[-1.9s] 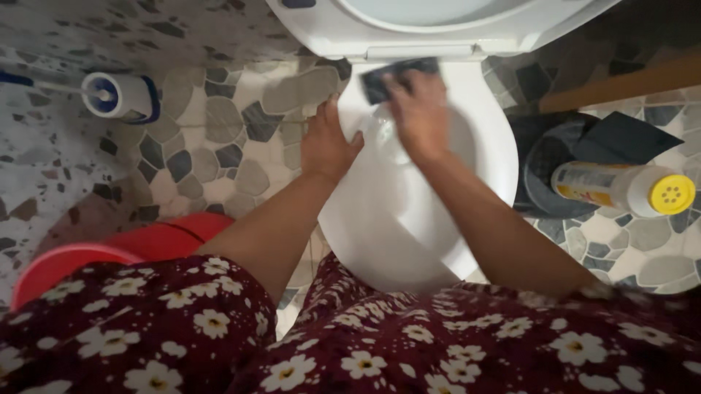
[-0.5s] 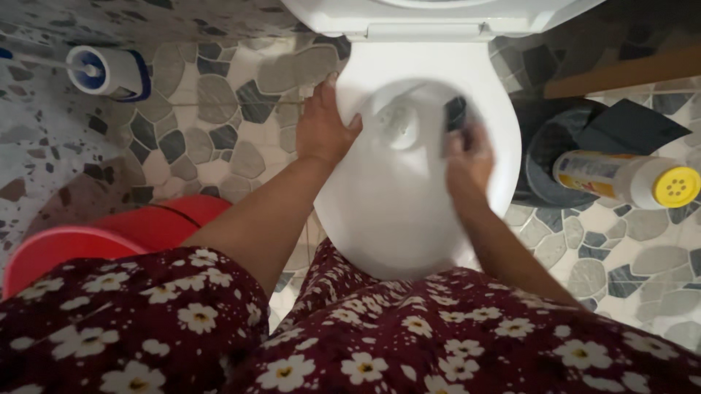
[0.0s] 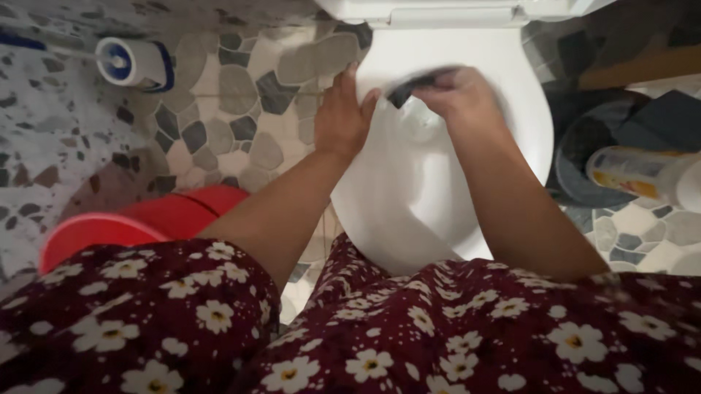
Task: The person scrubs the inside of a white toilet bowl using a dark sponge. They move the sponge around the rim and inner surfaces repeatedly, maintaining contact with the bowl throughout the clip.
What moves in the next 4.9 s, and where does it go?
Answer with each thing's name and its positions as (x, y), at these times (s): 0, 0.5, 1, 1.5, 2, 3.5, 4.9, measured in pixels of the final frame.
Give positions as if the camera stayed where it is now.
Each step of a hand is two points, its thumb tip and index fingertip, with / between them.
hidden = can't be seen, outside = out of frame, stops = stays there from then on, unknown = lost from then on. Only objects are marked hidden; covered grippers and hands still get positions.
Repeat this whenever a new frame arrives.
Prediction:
dark scouring sponge: (418, 85) (413, 96) (411, 99) (405, 100) (399, 107) (420, 93) (420, 99)
right hand: (432, 74)/(428, 76) (435, 88)/(425, 85) (431, 85)/(420, 82) (423, 87)/(413, 80) (403, 89)/(396, 82) (445, 86)/(438, 80) (437, 87)/(436, 78)

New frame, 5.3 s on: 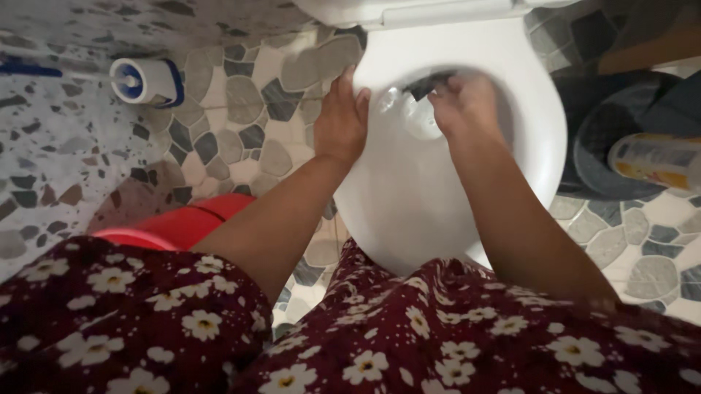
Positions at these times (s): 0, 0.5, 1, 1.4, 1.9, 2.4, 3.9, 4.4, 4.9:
dark scouring sponge: (427, 85) (423, 84) (424, 81) (413, 77) (400, 96) (389, 103) (414, 75) (424, 42) (510, 53)
left hand: (366, 94)/(349, 68) (367, 93)/(352, 67) (368, 94)/(352, 66) (368, 92)/(353, 64) (369, 92)/(354, 65) (367, 92)/(353, 64) (363, 91)/(352, 65) (363, 90)/(353, 64) (400, 106)/(415, 62)
right hand: (455, 83)/(452, 72) (454, 78)/(448, 73) (432, 81)/(434, 75) (418, 86)/(420, 77) (397, 105)/(396, 93) (380, 131)/(379, 105) (392, 117)/(412, 81) (429, 99)/(414, 61) (515, 92)/(505, 63)

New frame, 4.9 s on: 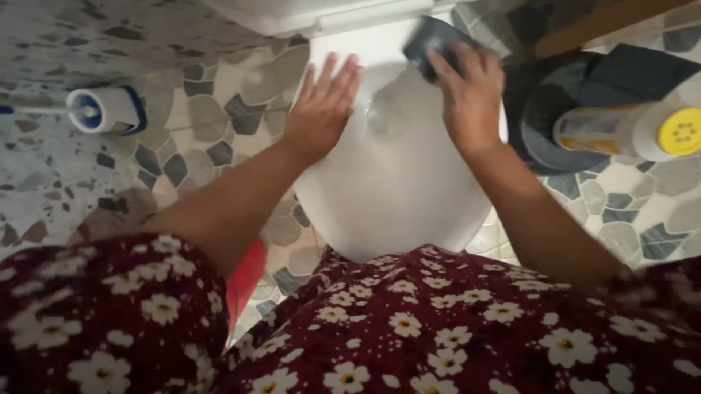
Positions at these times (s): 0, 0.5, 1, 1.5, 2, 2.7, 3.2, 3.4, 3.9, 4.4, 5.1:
dark scouring sponge: (438, 46) (455, 38) (447, 35) (457, 34) (457, 59) (453, 54) (446, 45) (486, 105) (479, 86) (466, 72) (490, 117)
left hand: (349, 106)/(355, 63) (372, 66)/(414, 43) (378, 61)/(419, 42) (379, 60)/(420, 43) (380, 60)/(423, 41) (389, 54)/(431, 36) (387, 62)/(427, 37) (386, 62)/(426, 39) (391, 58)/(430, 33) (389, 60)/(428, 35) (385, 65)/(424, 39)
right hand: (449, 81)/(434, 56) (452, 48)/(464, 22) (443, 34)/(453, 24) (437, 42)/(459, 33) (448, 53)/(466, 44) (438, 57)/(467, 34) (429, 54)/(464, 30) (460, 116)/(502, 78) (452, 103)/(496, 60) (443, 92)/(485, 43) (459, 133)/(510, 83)

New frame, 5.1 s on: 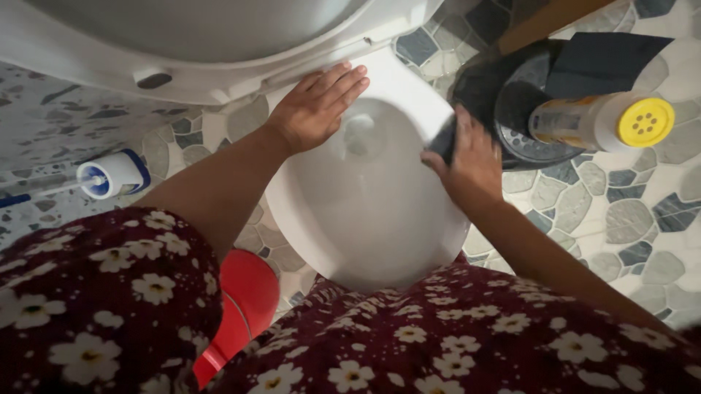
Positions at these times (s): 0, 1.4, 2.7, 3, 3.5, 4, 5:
dark scouring sponge: (446, 139) (419, 103) (403, 90) (452, 147) (447, 137) (433, 118) (426, 100)
left hand: (335, 109)/(364, 82) (333, 104)/(363, 81) (335, 115)/(366, 82) (337, 117)/(366, 81) (339, 119)/(367, 81) (337, 119)/(366, 81) (343, 121)/(369, 82)
right hand: (420, 158)/(458, 104) (418, 90)/(428, 80) (395, 91)/(416, 68) (430, 158)/(475, 123) (426, 155)/(461, 108) (416, 138)/(445, 89) (417, 100)/(437, 87)

